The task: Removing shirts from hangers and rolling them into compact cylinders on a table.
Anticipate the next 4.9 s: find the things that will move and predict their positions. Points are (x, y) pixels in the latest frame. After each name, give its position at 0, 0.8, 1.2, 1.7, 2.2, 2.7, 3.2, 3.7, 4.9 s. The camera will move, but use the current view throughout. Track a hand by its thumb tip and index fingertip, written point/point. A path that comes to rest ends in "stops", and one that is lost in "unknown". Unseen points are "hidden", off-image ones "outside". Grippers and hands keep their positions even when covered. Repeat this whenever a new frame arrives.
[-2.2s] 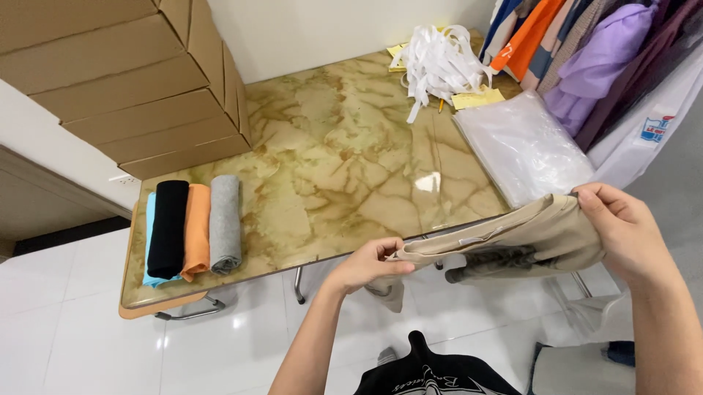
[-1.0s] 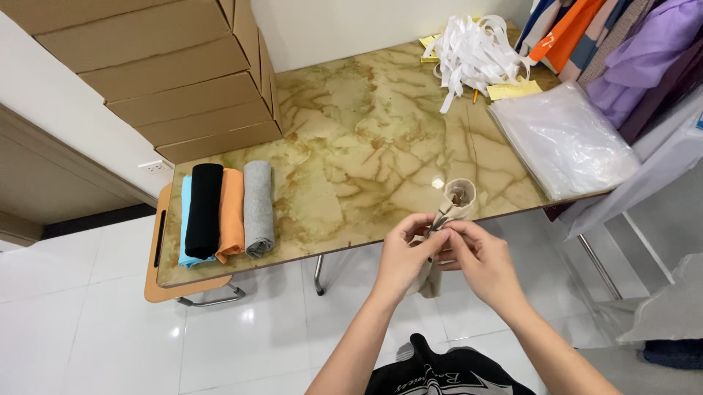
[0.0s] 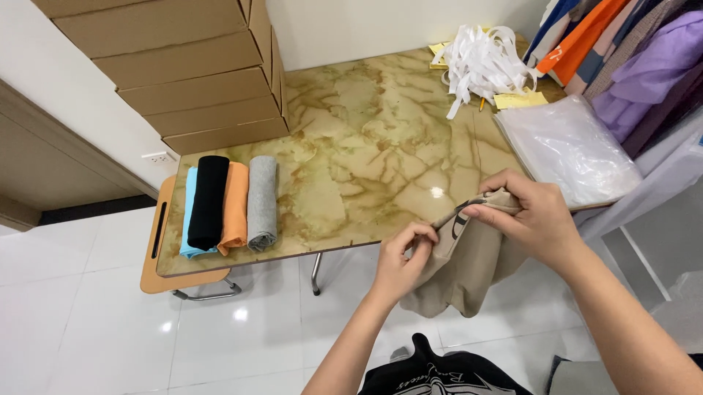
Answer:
beige long-sleeved shirt: (467, 252) (492, 258) (518, 238) (528, 238) (561, 241) (488, 234) (431, 177) (403, 157) (388, 121)
left hand: (427, 238)/(435, 240) (451, 233)/(457, 220) (479, 246)/(466, 226) (470, 247)/(472, 238) (453, 261)/(457, 258) (351, 236)/(354, 241) (281, 207)/(285, 203) (274, 194)/(279, 195) (317, 177)/(305, 189)
right hand: (470, 212)/(484, 196) (510, 221)/(523, 197) (527, 198)/(546, 183) (548, 185)/(574, 172) (631, 163)/(674, 166) (548, 176)/(567, 168) (489, 114)/(507, 104) (442, 77)/(438, 71) (381, 82)/(379, 72)

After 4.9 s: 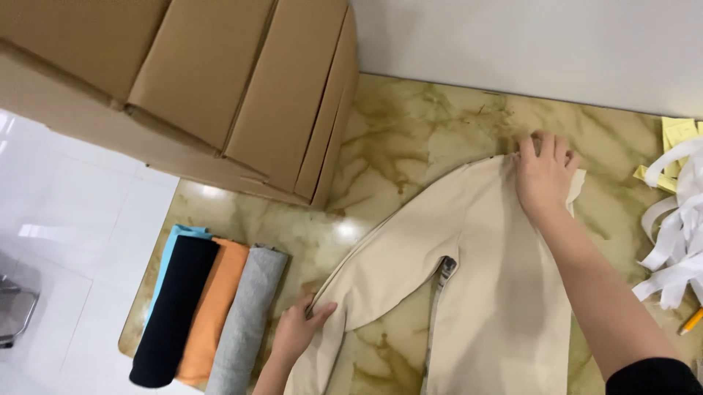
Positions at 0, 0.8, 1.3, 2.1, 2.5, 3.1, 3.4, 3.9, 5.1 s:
beige long-sleeved shirt: (483, 263) (462, 333) outside (542, 328) (512, 325) (474, 319) (471, 299) (475, 306) (463, 323)
left hand: (333, 303)/(312, 311) (310, 346)/(300, 349) outside (448, 254)/(447, 244) (469, 286)/(462, 238) (427, 262)/(435, 249) (434, 349)/(450, 345) (445, 324)/(441, 324) outside
right hand: (513, 159)/(520, 141) outside/(315, 362) outside outside outside outside outside outside outside

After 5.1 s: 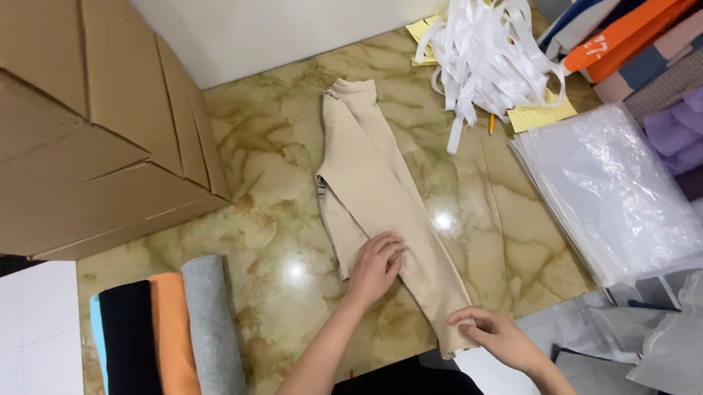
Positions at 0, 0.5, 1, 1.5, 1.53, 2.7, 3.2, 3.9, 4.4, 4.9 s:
beige long-sleeved shirt: (373, 203) (362, 172) (363, 166) (362, 154) (361, 156) (366, 172) (366, 171) (371, 185) (374, 191) (377, 207)
left hand: (401, 254)/(405, 248) (349, 206)/(370, 214) (368, 205)/(356, 206) (333, 146)/(329, 150) (330, 135)/(326, 139) (336, 122)/(334, 121) (336, 125)/(335, 123) (344, 148)/(338, 130) (353, 176)/(349, 171) (361, 196)/(348, 154)
right hand: (462, 326)/(448, 321) (392, 162)/(377, 147) (371, 96)/(379, 96) (365, 96)/(372, 92) (366, 96)/(372, 92) (370, 117)/(368, 104) (382, 123)/(383, 119) (373, 142)/(368, 128) (389, 177)/(388, 169) (382, 191)/(370, 168)

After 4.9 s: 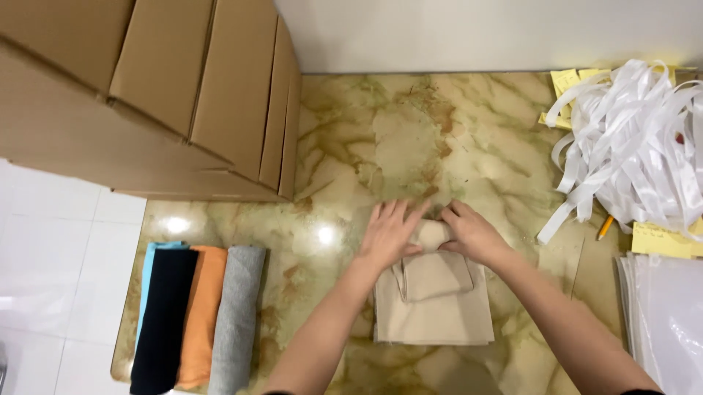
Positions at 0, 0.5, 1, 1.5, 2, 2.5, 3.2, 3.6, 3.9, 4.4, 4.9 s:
beige long-sleeved shirt: (432, 269) (427, 292) (420, 294) (405, 329) (368, 319) (330, 327) (191, 327) (195, 322) (193, 333) stops
left hand: (420, 251)/(424, 203) (405, 287)/(414, 261) (405, 307)/(408, 265) (386, 350)/(395, 324) (364, 354)/(352, 307) (308, 383)/(281, 336) (182, 385)/(149, 374) (201, 373)/(157, 372) outside/(214, 390) outside outside
right hand: (443, 250)/(441, 220) (445, 297)/(443, 262) (434, 308)/(435, 273) (411, 344)/(419, 301) (384, 341)/(374, 302) (347, 337)/(336, 292) (207, 307)/(190, 278) (205, 374)/(182, 344) (235, 381)/(209, 348) outside/(472, 378) outside

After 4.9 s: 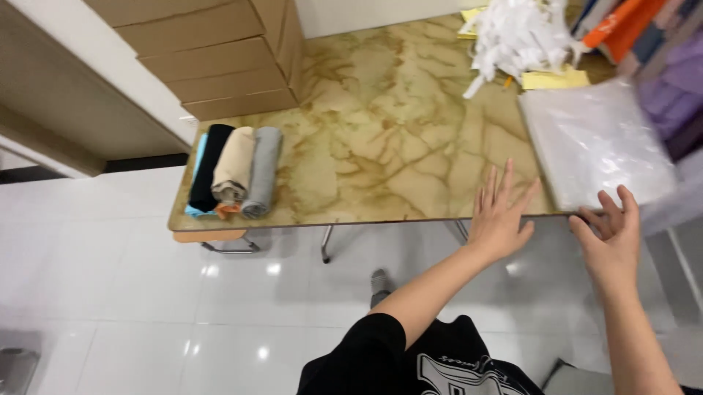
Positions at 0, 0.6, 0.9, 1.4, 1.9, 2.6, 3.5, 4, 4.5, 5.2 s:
left hand: (529, 227)/(537, 182) outside outside outside outside outside outside outside outside outside
right hand: (576, 219)/(619, 188) outside outside outside outside outside outside outside outside outside

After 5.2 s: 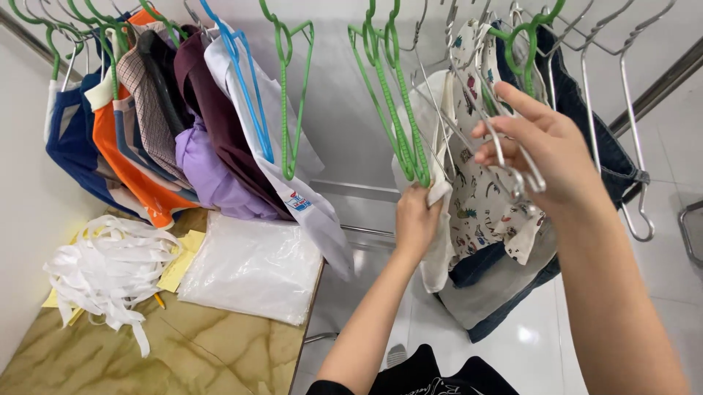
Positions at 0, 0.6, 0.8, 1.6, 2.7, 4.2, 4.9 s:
white T-shirt: (431, 181) (447, 277) (459, 298) outside outside outside outside
silver metal hanger: (494, 115) (582, 146) (547, 162) hidden hidden hidden hidden
left hand: (444, 194)/(434, 190) (455, 203)/(451, 225) (457, 230)/(456, 247) outside outside outside outside
right hand: (491, 123)/(500, 88) (633, 147)/(568, 153) (557, 198)/(542, 176) outside/(363, 386) outside outside outside

